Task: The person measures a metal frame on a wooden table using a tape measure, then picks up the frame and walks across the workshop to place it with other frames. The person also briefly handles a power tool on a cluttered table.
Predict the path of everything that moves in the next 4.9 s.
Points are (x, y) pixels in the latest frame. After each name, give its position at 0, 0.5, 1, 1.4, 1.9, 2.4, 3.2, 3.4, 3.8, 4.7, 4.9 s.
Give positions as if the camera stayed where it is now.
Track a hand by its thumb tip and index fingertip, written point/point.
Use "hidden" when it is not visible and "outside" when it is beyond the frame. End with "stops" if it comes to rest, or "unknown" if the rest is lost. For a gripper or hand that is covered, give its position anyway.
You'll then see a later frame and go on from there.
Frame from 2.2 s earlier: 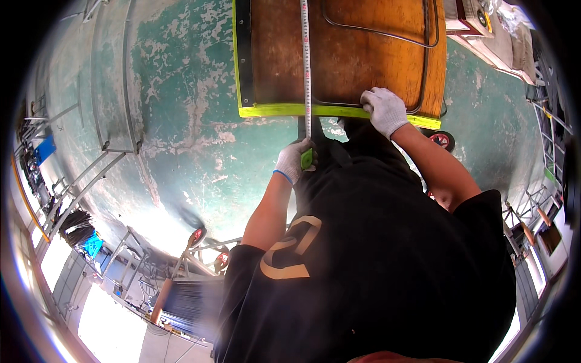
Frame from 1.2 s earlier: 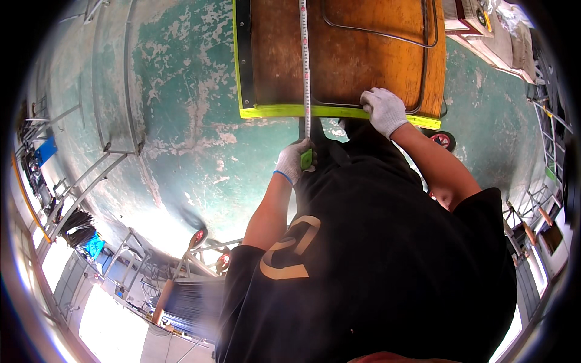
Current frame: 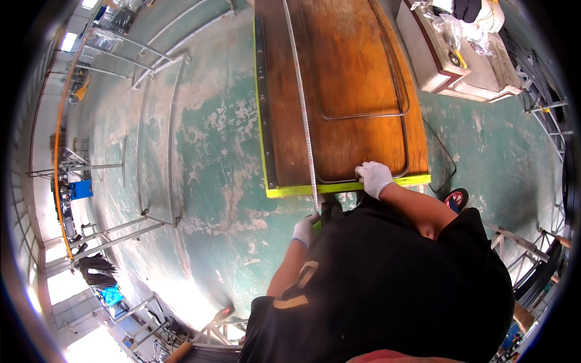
green tape measure: (316, 226) (317, 224) (318, 228) (319, 229) (319, 228) (319, 228) (311, 209) (304, 206) (303, 205) hidden hidden
left hand: (318, 214)/(321, 217) (319, 213)/(320, 215) (318, 210)/(325, 216) (318, 211)/(325, 218) (317, 211)/(324, 218) (317, 211)/(324, 218) (305, 191)/(313, 199) (296, 185)/(304, 193) (298, 185)/(304, 192) (303, 170)/(303, 174) (305, 168)/(301, 173)
right hand: (361, 179)/(362, 178) (362, 179)/(362, 177) (363, 178)/(363, 177) (364, 179)/(364, 177) (364, 178)/(363, 177) (363, 178)/(364, 177) (360, 178)/(359, 174) (359, 177)/(358, 175) (358, 181)/(358, 176) (357, 171)/(362, 168) (356, 168)/(361, 167)

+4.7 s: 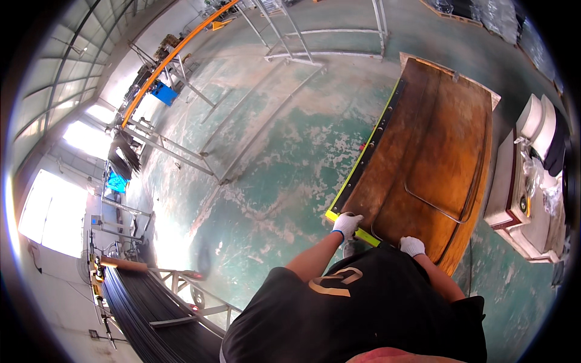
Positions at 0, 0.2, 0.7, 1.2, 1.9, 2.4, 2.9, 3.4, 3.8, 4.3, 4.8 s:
U-shaped metal tube frame: (401, 249) (401, 246) (395, 250) (371, 242) (472, 351) (477, 329) (449, 283) (407, 276) (403, 281) (407, 282) (414, 289)
left hand: (362, 216)/(358, 220) (363, 216)/(357, 218) (366, 227)/(369, 225) (365, 237)/(371, 235) (381, 229)/(381, 229) (406, 224)/(407, 224) (415, 228)/(416, 226) (410, 226)/(413, 224) (409, 227)/(412, 224) (412, 226)/(415, 224) (421, 234)/(423, 232)
right hand: (397, 246)/(402, 246) (398, 243)/(401, 246) (394, 250)/(396, 246) (363, 247)/(366, 244) (483, 354)/(472, 347) (484, 338)/(481, 331) (460, 278)/(453, 281) (418, 269)/(415, 270) (410, 276)/(409, 278) (411, 280)/(412, 279) (408, 291)/(409, 292)

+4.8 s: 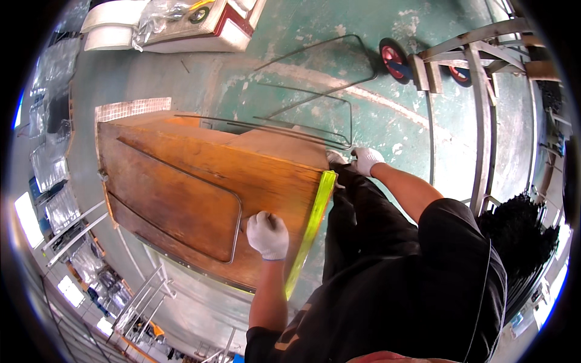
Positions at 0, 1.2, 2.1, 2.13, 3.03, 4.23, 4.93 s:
U-shaped metal tube frame: (351, 138) (353, 136) (353, 124) (351, 127) (366, 115) outside outside
U-shaped metal tube frame: (369, 56) (363, 52) (321, 99) (320, 102) (370, 119) hidden hidden
U-shaped metal tube frame: hidden (346, 146) (339, 129) (339, 130) (377, 127) hidden hidden
left hand: (272, 215)/(269, 214) (256, 210)/(242, 214) (255, 207)/(249, 207) (255, 207)/(249, 207) (262, 179)/(258, 179) (320, 335)/(319, 324) (339, 360)/(337, 360)
right hand: (354, 160)/(355, 152) (350, 95)/(349, 93) (301, 128)/(299, 122) (298, 135)/(296, 127) (329, 107)/(337, 103) outside outside

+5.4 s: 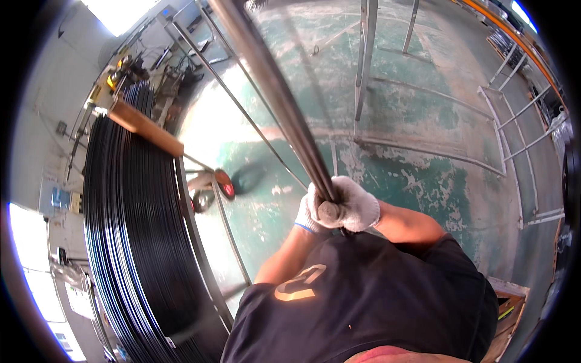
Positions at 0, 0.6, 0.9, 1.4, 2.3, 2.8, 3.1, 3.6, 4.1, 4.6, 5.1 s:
U-shaped metal tube frame: (318, 204) (255, 62) (241, 36) (243, 16) outside outside outside outside outside outside outside
left hand: (328, 189)/(338, 183) (253, 80)/(258, 77) (243, 50)/(246, 49) (243, 11)/(245, 10) outside outside outside outside outside outside outside
right hand: (324, 216)/(322, 217) (287, 23)/(282, 37) (275, 1)/(272, 12) outside/(298, 0) outside/(306, 0) outside outside outside outside outside outside

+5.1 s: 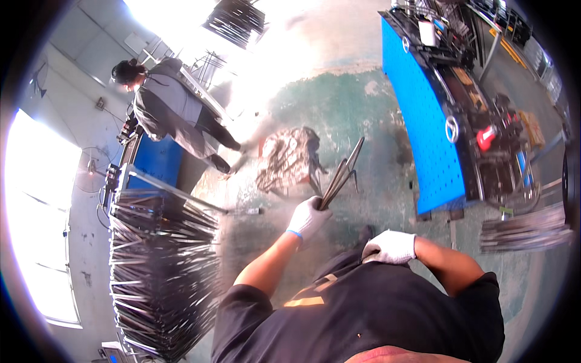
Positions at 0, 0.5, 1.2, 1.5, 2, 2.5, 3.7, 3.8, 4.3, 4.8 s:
U-shaped metal tube frame: (321, 205) (318, 104) (299, 55) (291, 32) (288, 18) (282, 9) (276, 1) (276, 1) outside outside
left hand: (330, 211)/(323, 203) (323, 104)/(320, 109) (304, 54)/(302, 57) (295, 33)/(294, 33) (291, 18)/(290, 20) (285, 8)/(284, 11) (278, 0)/(277, 2) outside/(277, 2) outside outside
right hand: (365, 262)/(367, 258) (369, 119)/(371, 124) (335, 40)/(334, 46) (323, 20)/(323, 24) (362, 45)/(363, 46) (339, 15)/(340, 15) outside outside (304, 1)/(306, 3) outside

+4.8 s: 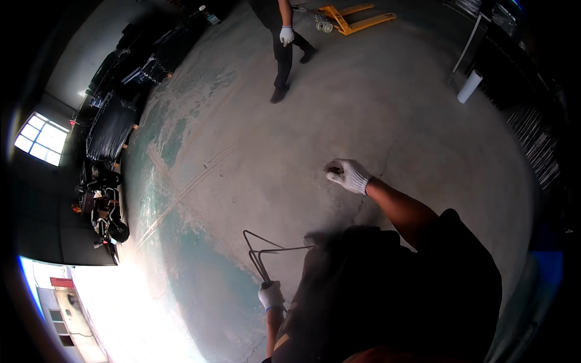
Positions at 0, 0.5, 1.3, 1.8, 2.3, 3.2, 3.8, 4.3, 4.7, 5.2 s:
U-shaped metal tube frame: (267, 281) (254, 247) (246, 169) (242, 109) (242, 69) (197, 71) (156, 77) (133, 92) (119, 106) (106, 125)
left hand: (277, 281)/(275, 282) (263, 252)/(261, 253) (255, 171)/(253, 176) (249, 107)/(247, 112) (248, 67)/(247, 73) (202, 68)/(201, 71) (159, 73)/(159, 76) (134, 89)/(135, 92) (120, 103)/(121, 106) (107, 122)/(107, 124)
right hand: (328, 175)/(327, 170) (385, 236)/(388, 239) (345, 142)/(347, 143) (362, 111)/(363, 115) (336, 77)/(337, 78) (278, 58)/(279, 58) (199, 70)/(199, 71) (179, 78)/(180, 78) (159, 92)/(160, 93) (136, 111)/(136, 111)

